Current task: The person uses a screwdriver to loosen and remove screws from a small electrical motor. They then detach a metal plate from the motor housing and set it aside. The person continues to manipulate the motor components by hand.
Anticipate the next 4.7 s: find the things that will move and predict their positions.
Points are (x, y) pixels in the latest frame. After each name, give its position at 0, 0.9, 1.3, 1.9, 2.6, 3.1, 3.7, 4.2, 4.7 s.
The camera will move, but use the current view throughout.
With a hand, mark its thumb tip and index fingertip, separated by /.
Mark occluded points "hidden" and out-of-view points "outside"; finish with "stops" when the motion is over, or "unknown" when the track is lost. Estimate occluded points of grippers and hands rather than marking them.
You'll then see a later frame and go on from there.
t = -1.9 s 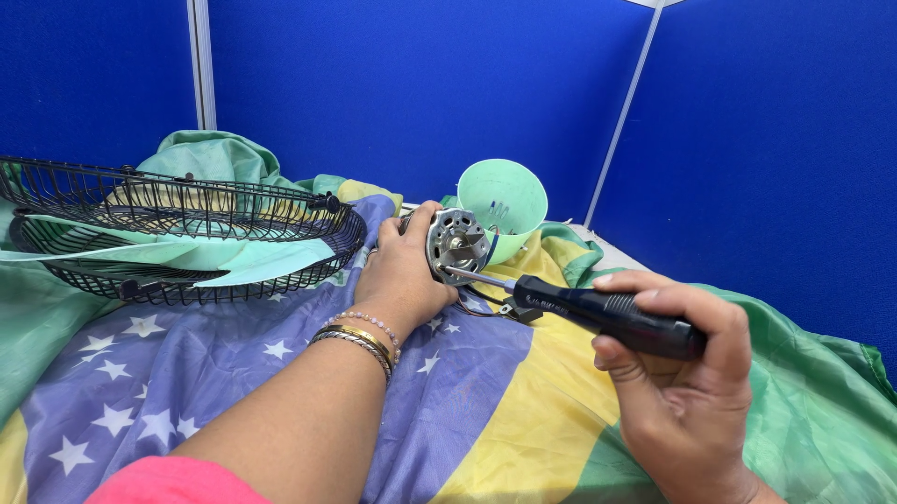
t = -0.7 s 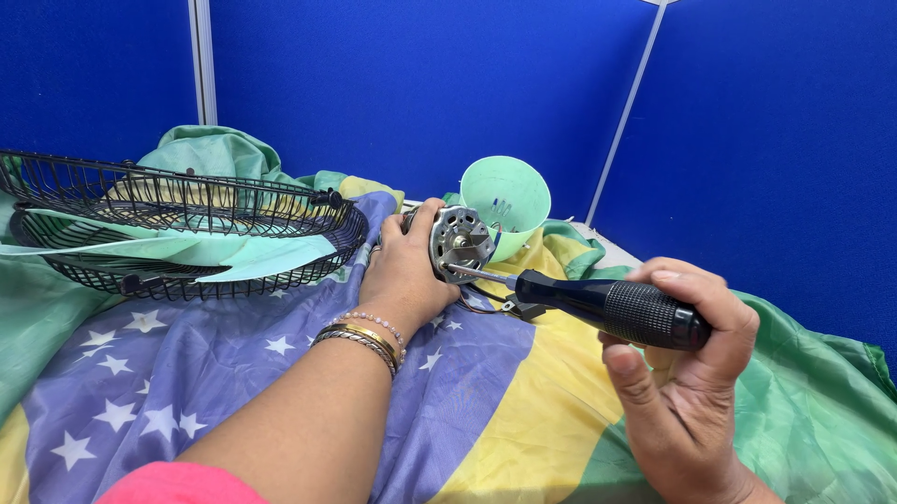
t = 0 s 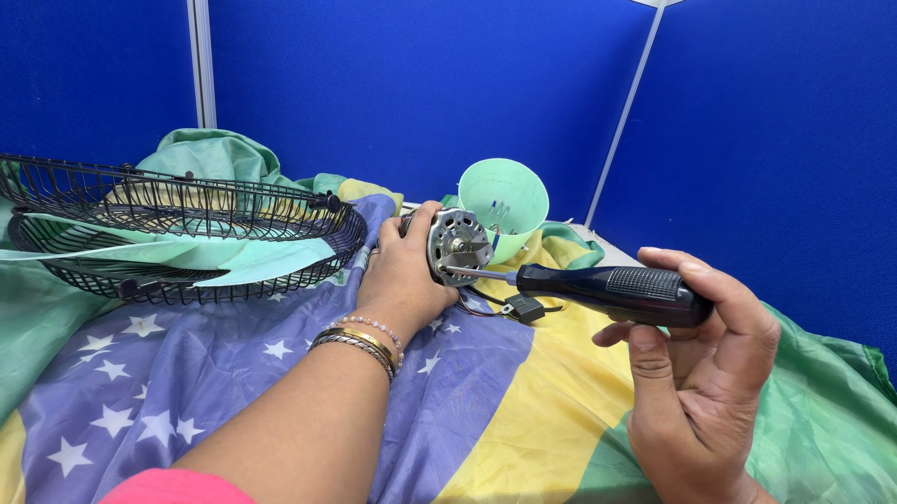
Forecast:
left hand: (457, 302)/(438, 206) (473, 267)/(437, 197) (473, 271)/(439, 199) (477, 274)/(441, 197) stops
right hand: (634, 322)/(699, 270) (629, 312)/(693, 251) (631, 306)/(709, 260) (633, 313)/(729, 271) (640, 319)/(732, 282) (633, 313)/(713, 280) (643, 309)/(726, 273) (649, 301)/(720, 274) (644, 315)/(729, 282)

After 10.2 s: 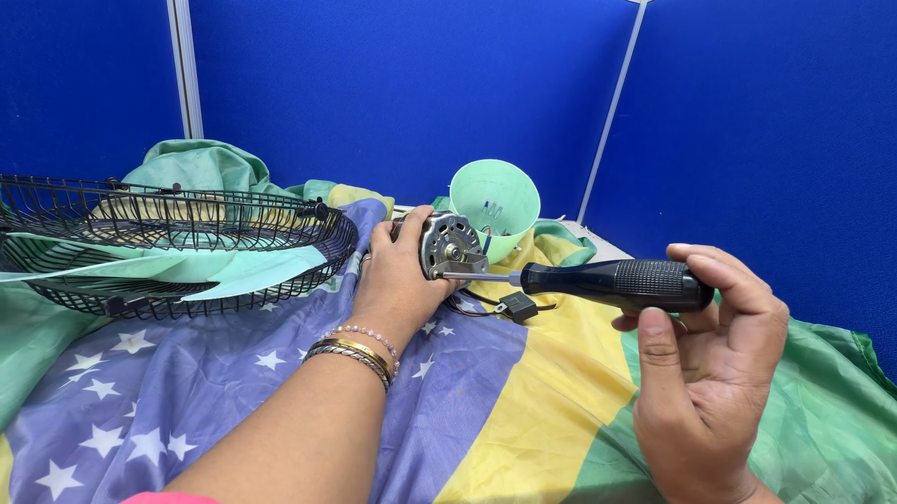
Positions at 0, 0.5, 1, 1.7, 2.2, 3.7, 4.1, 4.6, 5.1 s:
right hand: (641, 315)/(704, 273) (625, 317)/(710, 270) (637, 324)/(715, 287) (639, 317)/(710, 296) (643, 317)/(720, 279) (637, 309)/(702, 278) (645, 304)/(705, 243) (648, 302)/(697, 253) (645, 307)/(722, 272)

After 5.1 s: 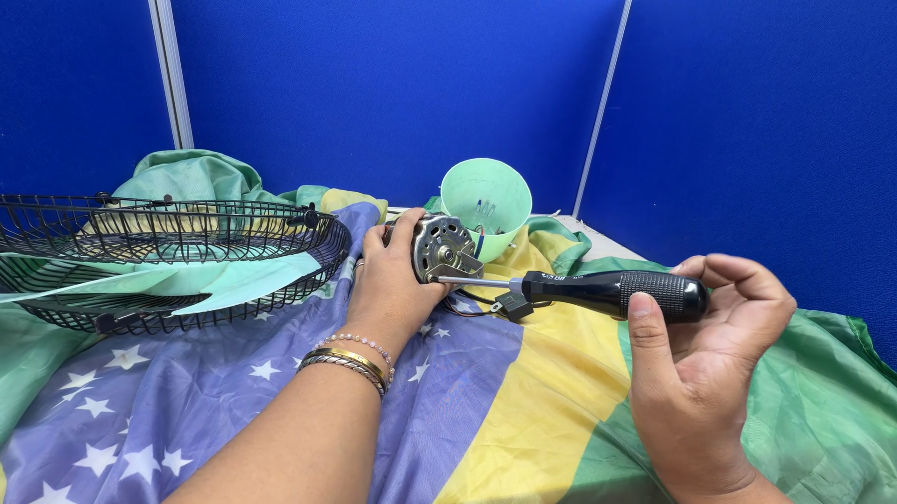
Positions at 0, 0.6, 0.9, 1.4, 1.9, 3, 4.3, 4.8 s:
black-handled screwdriver: (586, 291) (586, 284) (587, 287) (584, 294) (581, 289) (569, 289) stops
left hand: (459, 281)/(418, 211) (459, 282)/(417, 210) (459, 280)/(420, 209) (458, 282)/(419, 209) (453, 282)/(415, 209) (443, 292)/(407, 207) (445, 283)/(409, 207) (445, 285)/(409, 208)
right hand: (639, 303)/(715, 265) (640, 298)/(697, 261) (630, 306)/(706, 255) (628, 299)/(666, 274) (612, 309)/(675, 264) (597, 306)/(652, 277) (588, 323)/(638, 283) (587, 318)/(640, 277)

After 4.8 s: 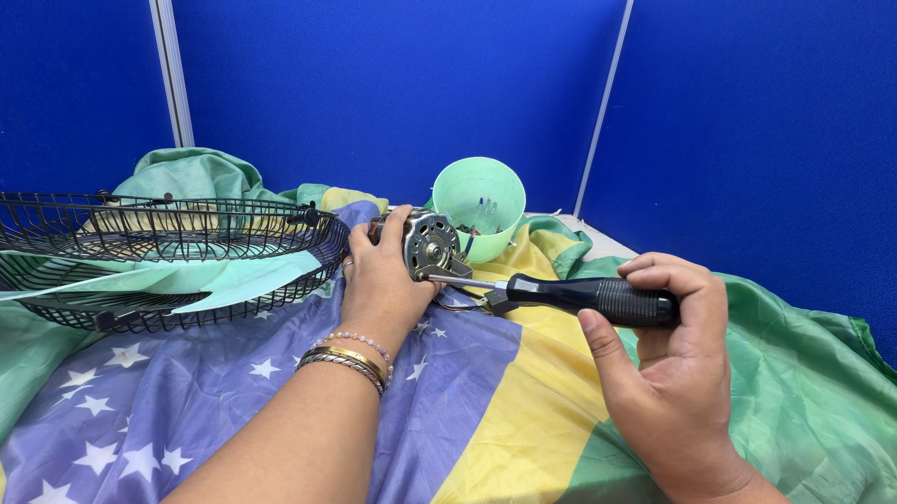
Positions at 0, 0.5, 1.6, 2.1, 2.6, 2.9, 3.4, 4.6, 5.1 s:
right hand: (585, 318)/(638, 277) (590, 309)/(638, 266) (617, 307)/(634, 289) (600, 313)/(639, 263) (610, 310)/(655, 265) (601, 310)/(650, 252) (618, 301)/(636, 282) (605, 307)/(630, 290) (606, 314)/(631, 273)

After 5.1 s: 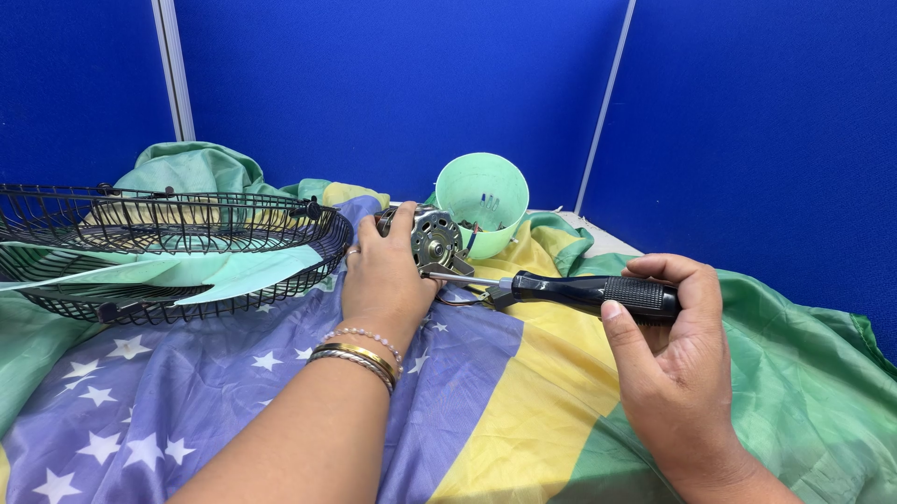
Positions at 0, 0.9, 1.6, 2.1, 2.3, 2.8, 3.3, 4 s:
black-handled screwdriver: (569, 291) (558, 290) (546, 297) (549, 285) (549, 286) (560, 279) (551, 280) (546, 269)
left hand: (442, 281)/(410, 205) (429, 270)/(396, 225) (426, 264)/(415, 246) (422, 261)/(416, 240) (422, 263)/(418, 239) (427, 262)/(417, 241) (425, 263)/(417, 241) (426, 262)/(418, 249)
right hand: (609, 309)/(634, 268) (578, 311)/(612, 273) (578, 301)/(586, 292) (574, 313)/(601, 273) (576, 311)/(600, 275) (584, 307)/(611, 266) (577, 307)/(604, 268) (586, 279)/(597, 253)

